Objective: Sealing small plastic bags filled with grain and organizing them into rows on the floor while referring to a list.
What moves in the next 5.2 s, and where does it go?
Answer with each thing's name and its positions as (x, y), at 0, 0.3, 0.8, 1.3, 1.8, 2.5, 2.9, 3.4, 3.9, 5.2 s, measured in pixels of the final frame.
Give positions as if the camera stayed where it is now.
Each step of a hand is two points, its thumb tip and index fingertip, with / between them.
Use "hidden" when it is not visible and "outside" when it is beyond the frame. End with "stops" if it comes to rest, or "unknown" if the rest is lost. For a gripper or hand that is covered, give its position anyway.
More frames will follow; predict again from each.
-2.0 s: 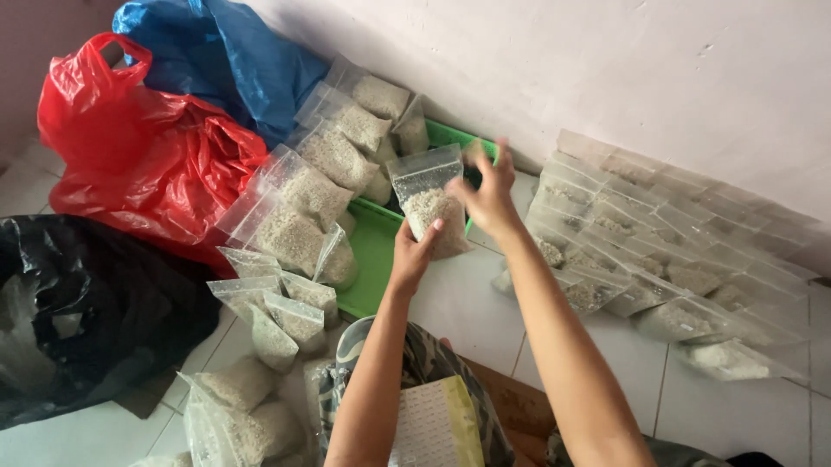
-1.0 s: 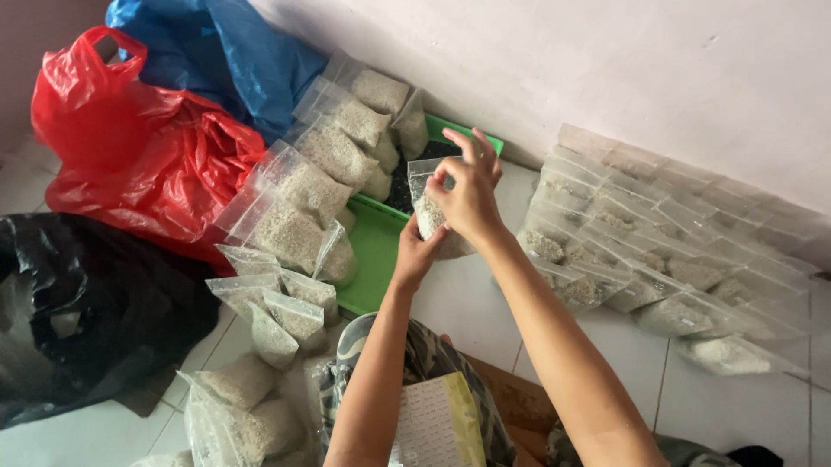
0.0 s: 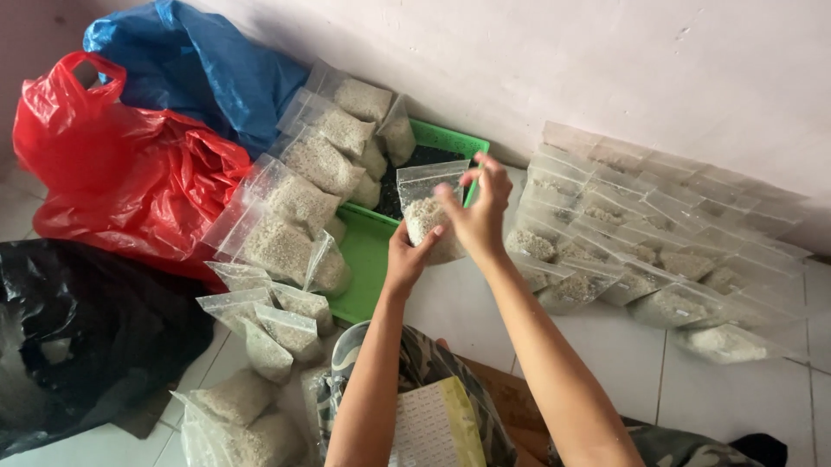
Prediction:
small clear zip bag of grain: (430, 213) (434, 211) (439, 211) (447, 217) (514, 277) (621, 387) (584, 366) (585, 372) (596, 377) (596, 377)
black cloth: (761, 449) (761, 449) (761, 449) (761, 449) (761, 449) (761, 449) (761, 449) (761, 449) (761, 449) (608, 375)
left hand: (449, 230)/(433, 225) (451, 228)/(436, 226) (452, 230)/(438, 228) (457, 233)/(444, 233) (504, 299)/(485, 261) (579, 387)/(559, 364) (544, 357)/(535, 335) (512, 356)/(510, 350) (504, 378)/(499, 358) (534, 347)/(587, 351)
right hand: (437, 183)/(461, 185) (462, 178)/(482, 184) (444, 196)/(482, 149) (437, 209)/(492, 148) (565, 364)/(563, 354) (602, 368)/(599, 361) (574, 357)/(575, 351) (583, 359)/(590, 354) (722, 422)/(740, 409) outside/(629, 458)

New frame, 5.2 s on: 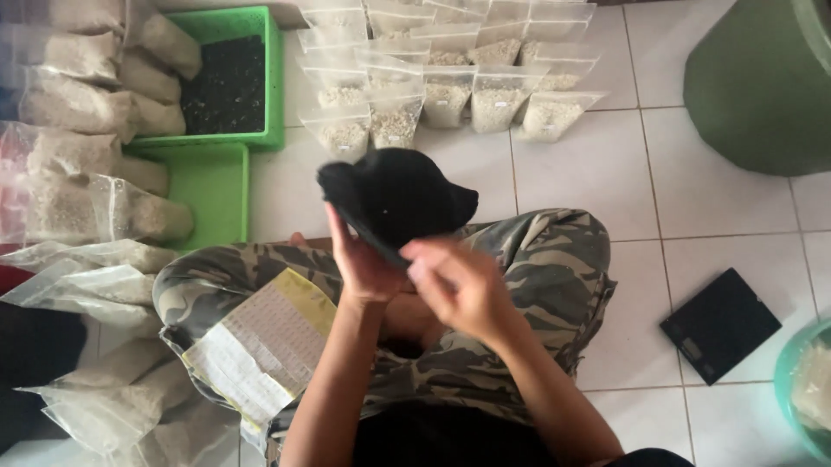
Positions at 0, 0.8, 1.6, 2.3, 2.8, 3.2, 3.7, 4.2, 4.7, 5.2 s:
small clear zip bag of grain: (408, 208) (408, 208) (407, 201) (406, 196) (409, 224) (431, 223) (448, 230) (494, 195) (445, 207) (465, 209)
black cloth: (396, 198) (502, 212) (390, 213) (307, 249) (374, 214) (419, 245) (407, 245) (444, 268) (431, 279) (429, 277)
left hand: (325, 203)/(385, 187) (460, 269)/(499, 267) (375, 203)/(400, 186) (338, 213)/(362, 171) (377, 207)/(370, 185) (428, 238)/(415, 213) (377, 186)/(399, 208) (414, 216)/(428, 207) (427, 226)/(399, 202) (422, 239)/(419, 215)
right hand: (417, 267)/(408, 259) (440, 184)/(443, 149) (365, 262)/(368, 201) (426, 189)/(424, 175) (421, 207)/(419, 205) (454, 200)/(446, 212) (472, 215)/(460, 220) (555, 189)/(541, 194) (582, 276)/(498, 182) (489, 153)/(482, 180)

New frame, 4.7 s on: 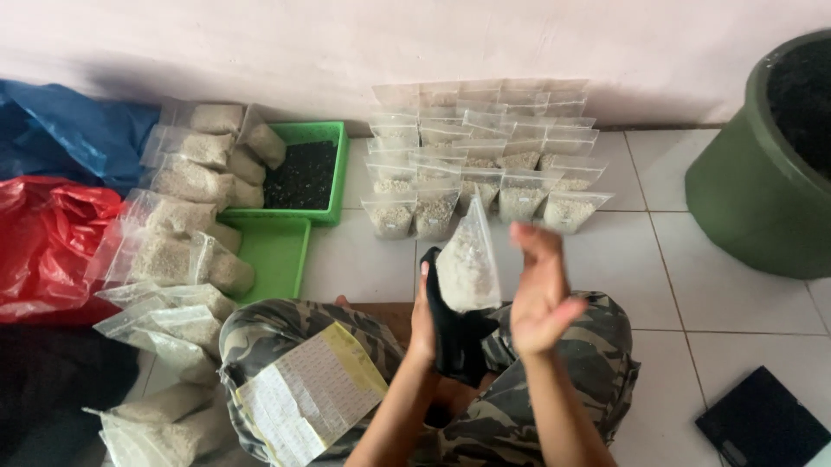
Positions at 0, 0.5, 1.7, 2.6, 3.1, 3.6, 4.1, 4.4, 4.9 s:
small clear zip bag of grain: (469, 263) (481, 254) (491, 245) (487, 255) (465, 273) (471, 282) (467, 289) (455, 286) (489, 260)
black cloth: (456, 327) (455, 329) (416, 295) (420, 271) (414, 262) (421, 273) (415, 287) (406, 296) (435, 291)
left hand: (453, 278)/(431, 259) (449, 293)/(448, 273) (394, 271)/(404, 268) (425, 266)/(442, 274) (408, 247)/(432, 248) (434, 271)/(437, 277) (395, 270)/(421, 279) (376, 273)/(398, 286) (395, 270)/(406, 281)
right hand: (566, 294)/(504, 229) (499, 211)/(495, 234) (539, 216)/(521, 227) (516, 242)/(504, 245) (487, 275)/(476, 277) (484, 277)/(480, 280) (491, 276)/(475, 278) (486, 276)/(470, 277) (544, 251)/(520, 253)

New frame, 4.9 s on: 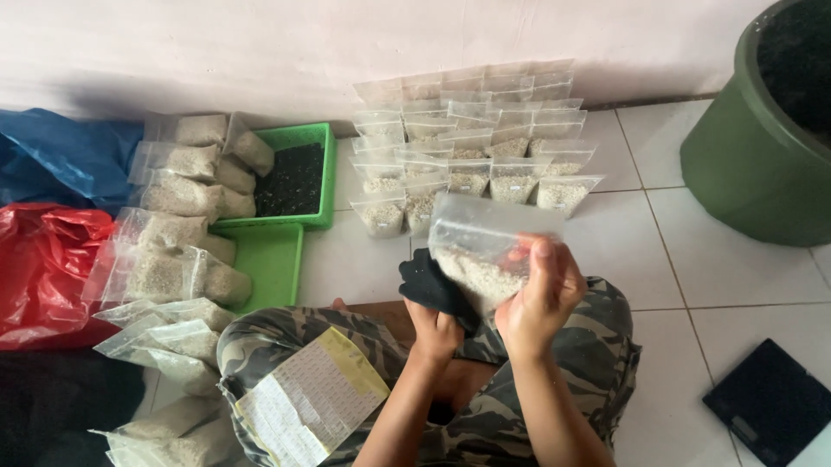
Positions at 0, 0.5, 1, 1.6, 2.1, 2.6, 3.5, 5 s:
small clear zip bag of grain: (487, 256) (476, 249) (469, 309) (494, 263) (454, 272) (485, 249) (478, 270) (407, 330)
black cloth: (435, 288) (442, 288) (457, 359) (469, 342) (419, 303) (406, 271) (457, 305) (387, 249)
left hand: (394, 268)/(406, 279) (408, 274)/(412, 281) (388, 278)/(389, 283) (387, 303)/(385, 306) (391, 296)/(388, 300) (407, 296)/(400, 271) (413, 279)/(413, 276) (356, 281)/(375, 281)
right hand: (543, 244)/(519, 247) (534, 278)/(512, 267) (476, 258)/(434, 254) (538, 216)/(512, 230) (495, 242)/(477, 249) (543, 224)/(514, 247) (497, 231)/(475, 245) (425, 400)/(420, 315)

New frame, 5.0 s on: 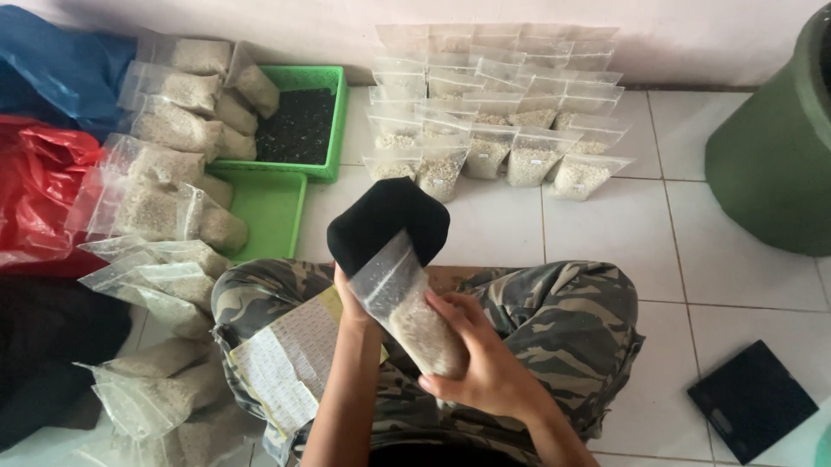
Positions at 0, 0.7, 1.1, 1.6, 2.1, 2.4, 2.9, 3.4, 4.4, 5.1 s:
small clear zip bag of grain: (412, 309) (444, 260) (448, 247) (453, 280) (462, 298) (469, 294) (475, 265) (471, 234) (639, 201) (749, 248)
black cloth: (388, 221) (402, 251) (411, 247) (397, 255) (413, 279) (450, 332) (465, 332) (444, 302) (453, 258) (498, 227)
left hand: (353, 252)/(372, 253) (394, 245)/(399, 260) (399, 235)/(401, 254) (409, 257)/(408, 260) (406, 270)/(421, 275) (408, 263)/(437, 264) (438, 260)/(460, 271) (427, 262)/(438, 275) (461, 263)/(474, 281) (504, 251)/(492, 218)
right hand: (426, 383)/(426, 295) (492, 283)/(467, 270) (476, 240)/(483, 230) (475, 262)/(480, 274) (479, 260)/(476, 258) (474, 237)/(470, 234) (503, 210)/(497, 205) (474, 281)/(505, 234) (668, 213)/(678, 204) (785, 280)/(772, 271)

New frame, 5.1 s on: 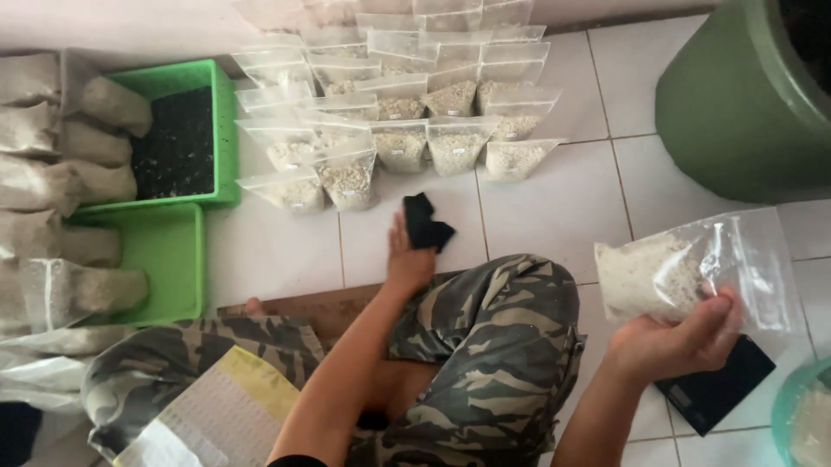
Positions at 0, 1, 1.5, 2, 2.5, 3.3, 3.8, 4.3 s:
small clear zip bag of grain: (682, 272) (358, 262) (353, 241) (344, 231) (346, 230) (293, 270) stops
black cloth: (425, 224) (487, 253) stops
white and yellow label sheet: (214, 418) (214, 418) (214, 418) (214, 418) (214, 418) (214, 418) (250, 387) (247, 412)
left hand: (438, 246)/(419, 212) (368, 289)/(358, 262) (361, 262)/(340, 236) (352, 260)/(325, 230) (356, 263)/(330, 235) (190, 369)/(184, 341) (237, 422)/(233, 407) (263, 465)/(255, 454)
right hand: (723, 300)/(709, 285) (386, 224)/(388, 220) (377, 216)/(382, 208) (380, 218)/(381, 203) (381, 219)/(394, 196) (317, 366)/(317, 352) (305, 388)/(311, 375) (301, 423)/(304, 405)

